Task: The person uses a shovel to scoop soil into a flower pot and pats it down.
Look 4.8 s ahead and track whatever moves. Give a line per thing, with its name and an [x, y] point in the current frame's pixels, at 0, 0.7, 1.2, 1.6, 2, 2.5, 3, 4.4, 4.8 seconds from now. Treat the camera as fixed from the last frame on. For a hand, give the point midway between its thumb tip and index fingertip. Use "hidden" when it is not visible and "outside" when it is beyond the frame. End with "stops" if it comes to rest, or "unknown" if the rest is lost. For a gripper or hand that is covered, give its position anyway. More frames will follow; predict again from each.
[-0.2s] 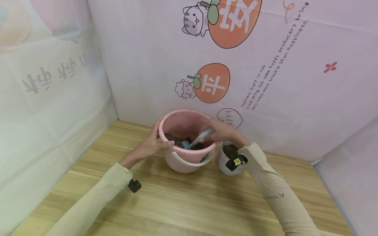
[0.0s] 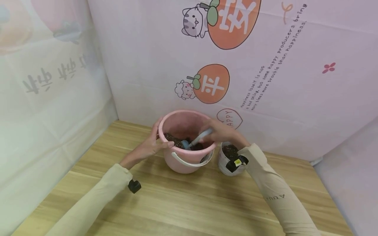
small light blue garden shovel: [193, 142] [192, 140] [194, 138] [196, 133] [197, 133] [203, 130] [210, 129] [240, 132] [251, 137]
right hand: [203, 141] [205, 138] [207, 136] [211, 132] [211, 131] [217, 129] [224, 129] [253, 133] [264, 139]

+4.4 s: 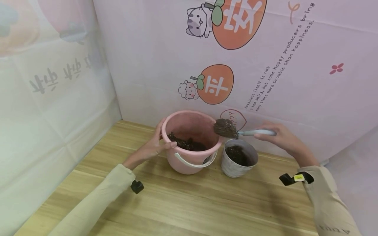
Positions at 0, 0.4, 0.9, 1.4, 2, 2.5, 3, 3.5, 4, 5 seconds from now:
small light blue garden shovel: [244, 133] [255, 139] [264, 148] [267, 148] [269, 141] [268, 142] [264, 140] [258, 133] [247, 124] [213, 129]
right hand: [257, 135] [269, 141] [279, 148] [282, 148] [284, 144] [284, 144] [279, 143] [274, 137] [264, 128] [224, 129]

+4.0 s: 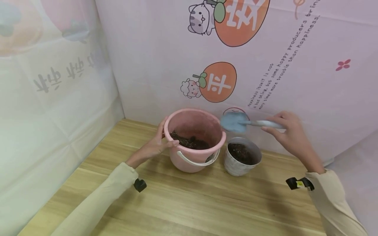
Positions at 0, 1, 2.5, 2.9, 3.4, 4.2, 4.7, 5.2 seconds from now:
small light blue garden shovel: [250, 123] [215, 128] [199, 138] [197, 138] [192, 139] stops
right hand: [268, 126] [227, 128] [210, 135] [207, 134] [205, 140] [204, 136] [202, 135] [199, 139]

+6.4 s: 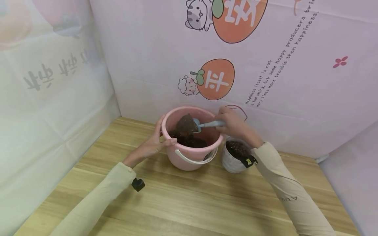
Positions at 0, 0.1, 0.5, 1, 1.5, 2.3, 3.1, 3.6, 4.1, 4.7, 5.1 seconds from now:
small light blue garden shovel: [202, 125] [202, 124] [205, 122] [214, 122] [223, 123] [250, 128] [263, 145] [260, 147] [258, 147] [260, 148] [264, 140]
right hand: [219, 126] [220, 126] [222, 124] [228, 125] [237, 127] [265, 133] [277, 151] [277, 151] [273, 150] [271, 149] [277, 140]

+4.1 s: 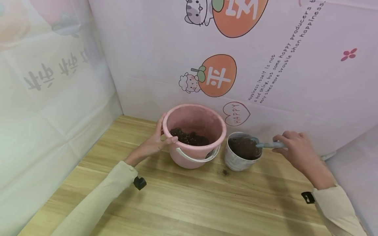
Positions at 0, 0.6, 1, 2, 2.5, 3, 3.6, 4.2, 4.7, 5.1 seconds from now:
small light blue garden shovel: [262, 145] [263, 146] [267, 138] [264, 144] [266, 130] [243, 121] [211, 124] [201, 130] [198, 137] [198, 137]
right hand: [277, 147] [274, 147] [281, 138] [279, 145] [280, 134] [257, 124] [229, 125] [216, 128] [211, 135] [210, 134]

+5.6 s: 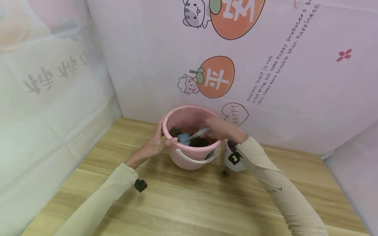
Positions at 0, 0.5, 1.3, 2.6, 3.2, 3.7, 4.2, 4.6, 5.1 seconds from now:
small light blue garden shovel: [193, 136] [191, 137] [193, 134] [197, 127] [192, 135] [191, 136] [197, 129] [201, 126] [208, 125]
right hand: [204, 137] [204, 137] [205, 134] [212, 126] [201, 131] [204, 136] [210, 130] [216, 127] [222, 127]

